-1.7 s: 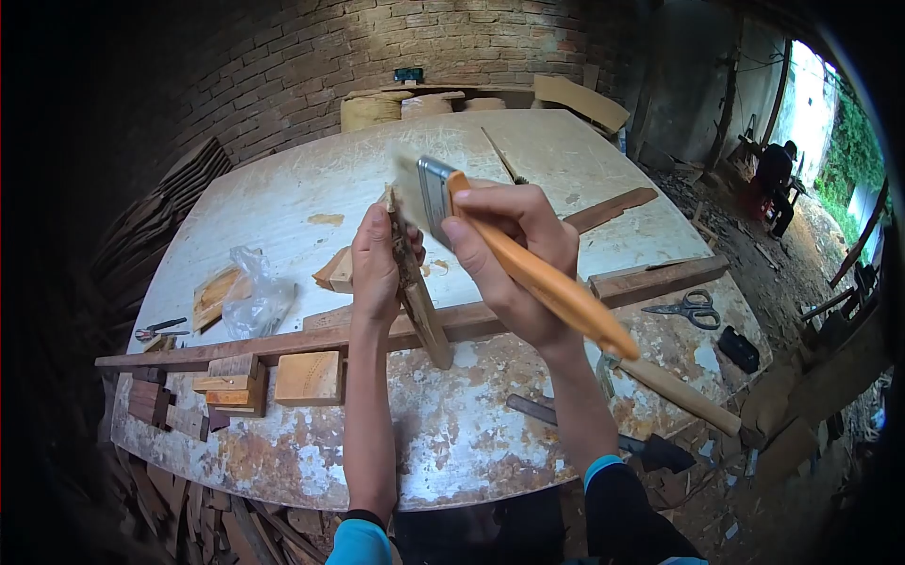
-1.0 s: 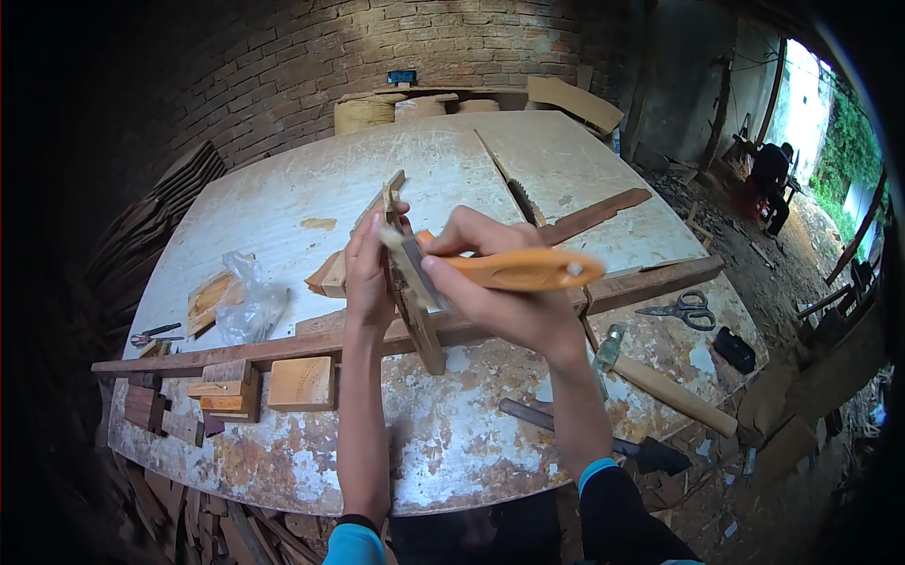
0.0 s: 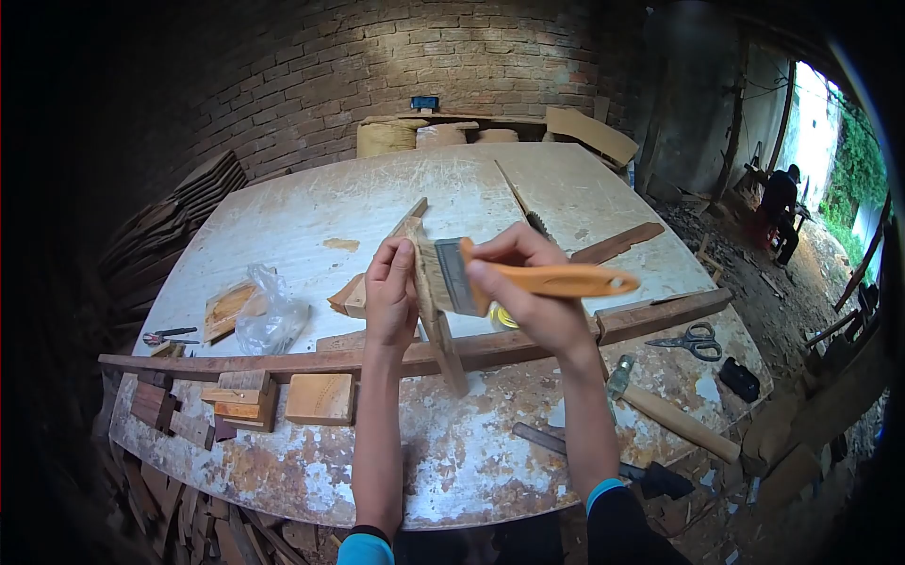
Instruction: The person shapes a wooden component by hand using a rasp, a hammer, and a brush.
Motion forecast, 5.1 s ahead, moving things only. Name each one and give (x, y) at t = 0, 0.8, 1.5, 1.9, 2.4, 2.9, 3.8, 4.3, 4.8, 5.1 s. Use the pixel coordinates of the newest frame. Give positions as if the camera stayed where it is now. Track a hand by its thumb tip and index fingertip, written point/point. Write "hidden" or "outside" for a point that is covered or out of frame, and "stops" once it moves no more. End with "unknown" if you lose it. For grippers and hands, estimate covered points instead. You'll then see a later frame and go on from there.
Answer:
orange-handled paintbrush: (509, 280) (508, 285) (512, 290) (511, 304) (496, 304) (494, 314) (447, 346) (457, 322) (483, 329) (458, 334)
flat tapered wooden workpiece: (436, 322) (435, 336) (433, 324) (430, 341) (418, 341) (420, 362) (418, 356) (406, 338) (416, 332) (418, 347)
left hand: (403, 242)/(420, 236) (402, 241)/(415, 243) (423, 251)/(396, 257) (380, 244)/(408, 252) (363, 250)/(403, 246) (372, 250)/(406, 231) (363, 248)/(412, 226) (363, 241)/(409, 216) (372, 233)/(412, 229) (355, 239)/(390, 245)
right hand: (475, 265)/(480, 254) (467, 277)/(472, 263) (478, 283)/(477, 267) (481, 310)/(472, 289) (460, 306)/(454, 290) (460, 319)/(452, 300) (434, 354)/(422, 332) (435, 317)/(430, 305) (445, 332)/(440, 317) (429, 328)/(429, 315)

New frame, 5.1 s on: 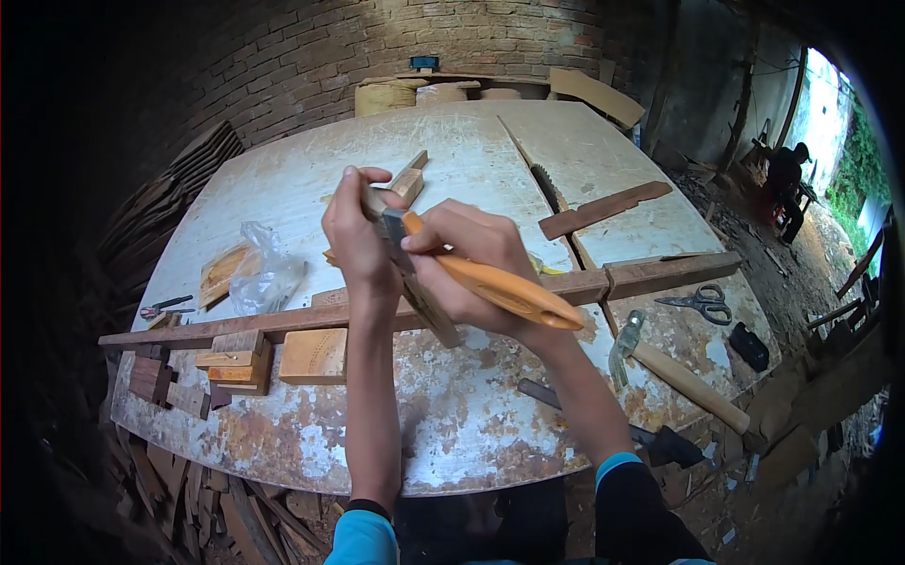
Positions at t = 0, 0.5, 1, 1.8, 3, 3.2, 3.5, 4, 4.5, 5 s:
orange-handled paintbrush: (460, 268) (432, 295) (456, 282) (464, 267) (473, 274) (500, 287) (494, 279) (503, 271) (469, 271) (479, 284)
flat tapered wooden workpiece: (416, 290) (381, 279) (401, 285) (419, 292) (408, 259) (412, 265) (432, 281) (421, 281) stops
left hand: (346, 172)/(385, 178) (314, 182)/(345, 195) (321, 178)/(349, 198) (366, 165)/(411, 168) (368, 174)/(418, 175) (380, 166)/(430, 173) (410, 172)/(447, 208) (396, 163)/(436, 161) (380, 163)/(423, 166) (381, 165)/(421, 167)
right hand: (427, 262)/(427, 247) (408, 293)/(407, 281) (437, 279)/(430, 268) (429, 256)/(436, 245) (432, 252)/(443, 245) (447, 274)/(442, 257) (454, 281)/(449, 273) (443, 257)/(442, 247) (430, 261)/(434, 250) (425, 250)/(433, 246)

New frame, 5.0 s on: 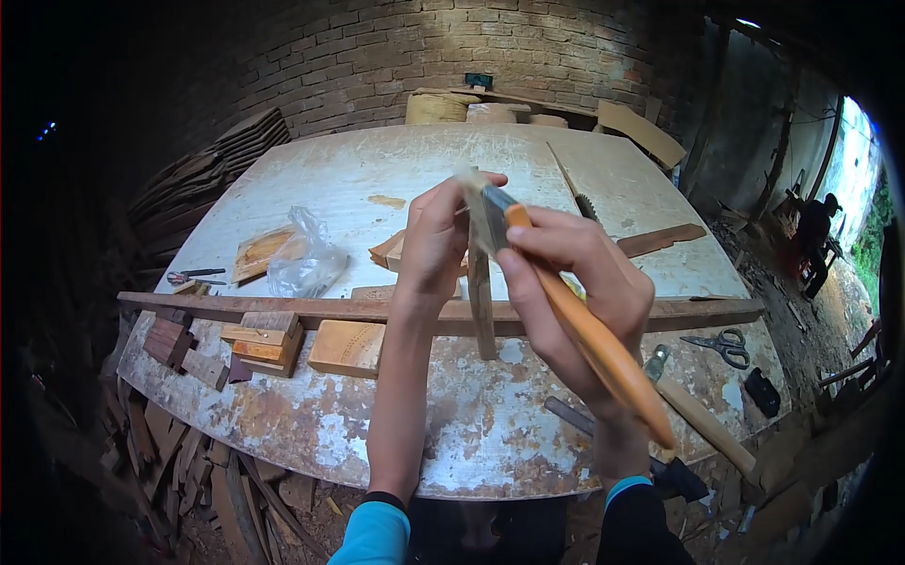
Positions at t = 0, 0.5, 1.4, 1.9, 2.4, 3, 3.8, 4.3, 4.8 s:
orange-handled paintbrush: (554, 288) (547, 322) (550, 275) (564, 242) (574, 271) (539, 266) (530, 253) (518, 264) (503, 275)
flat tapered wooden workpiece: (479, 280) (479, 269) (471, 276) (483, 314) (500, 279) (489, 269) (498, 271) (494, 276) (494, 291)
left hand: (461, 171)/(495, 180) (462, 170)/(490, 184) (445, 167)/(469, 174) (402, 158)/(475, 163) (483, 177)/(504, 169) (459, 173)/(467, 163) (471, 176)/(472, 166) (469, 173)/(488, 193) (441, 172)/(465, 223)
right hand: (511, 251)/(518, 249) (513, 276)/(527, 268) (507, 254)/(515, 255) (551, 220)/(540, 214) (531, 249)/(539, 244) (502, 275)/(511, 260) (514, 260)/(521, 250) (505, 269)/(508, 268) (494, 277)/(500, 272)

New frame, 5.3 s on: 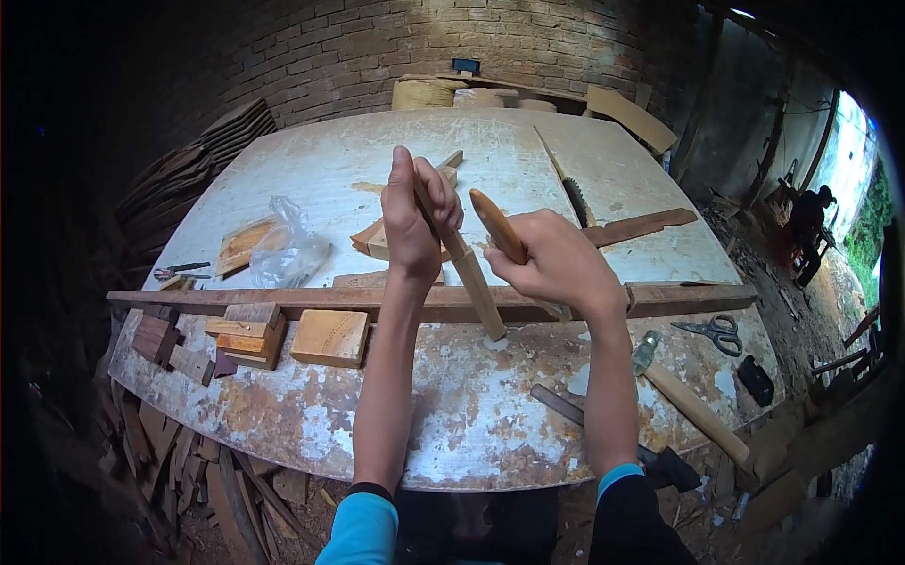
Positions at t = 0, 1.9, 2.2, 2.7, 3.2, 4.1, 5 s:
orange-handled paintbrush: (516, 251) (542, 209) (553, 208) (516, 234) (522, 224) (523, 264) (511, 271)
flat tapered wooden workpiece: (464, 261) (463, 261) (462, 262) (458, 259) (461, 260) (442, 240) (453, 276)
left hand: (389, 150)/(430, 201) (389, 142)/(423, 208) (391, 143)/(425, 207) (392, 144)/(430, 205) (397, 144)/(431, 208) (374, 149)/(427, 140) (394, 150)/(444, 170)
right hand: (502, 255)/(508, 256) (507, 203)/(519, 185) (513, 196)/(533, 194) (485, 247)/(499, 225) (490, 231)/(495, 216) (491, 243)/(497, 236) (474, 248)/(504, 258)

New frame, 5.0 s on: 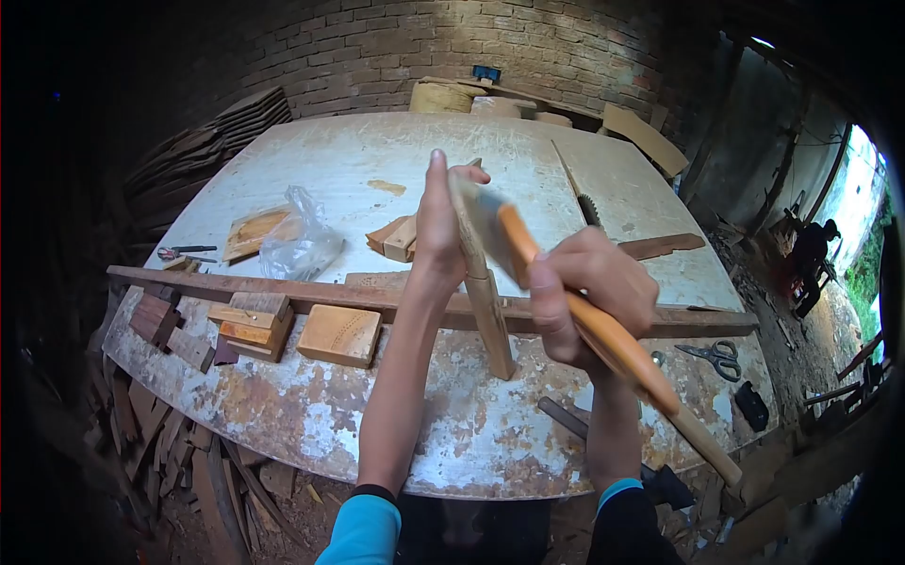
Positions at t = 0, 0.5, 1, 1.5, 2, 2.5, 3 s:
orange-handled paintbrush: (552, 285) (542, 286) (522, 275) (522, 287) (495, 319) (500, 349) (517, 374)
flat tapered wooden workpiece: (479, 284) (469, 301) (471, 298) (477, 305) (470, 305) (478, 308) (503, 333)
left hand: (432, 152)/(479, 178) (489, 159)/(507, 199) (511, 206)/(497, 227) (502, 206)/(485, 232) (486, 206)/(464, 220) (458, 488)/(498, 469) (458, 495)/(496, 476)
right hand: (519, 260)/(545, 272) (499, 275)/(518, 274) (479, 276)/(494, 279) (480, 287)/(486, 293) (459, 289)/(467, 265) (457, 295)/(494, 274) (489, 330)/(527, 310)

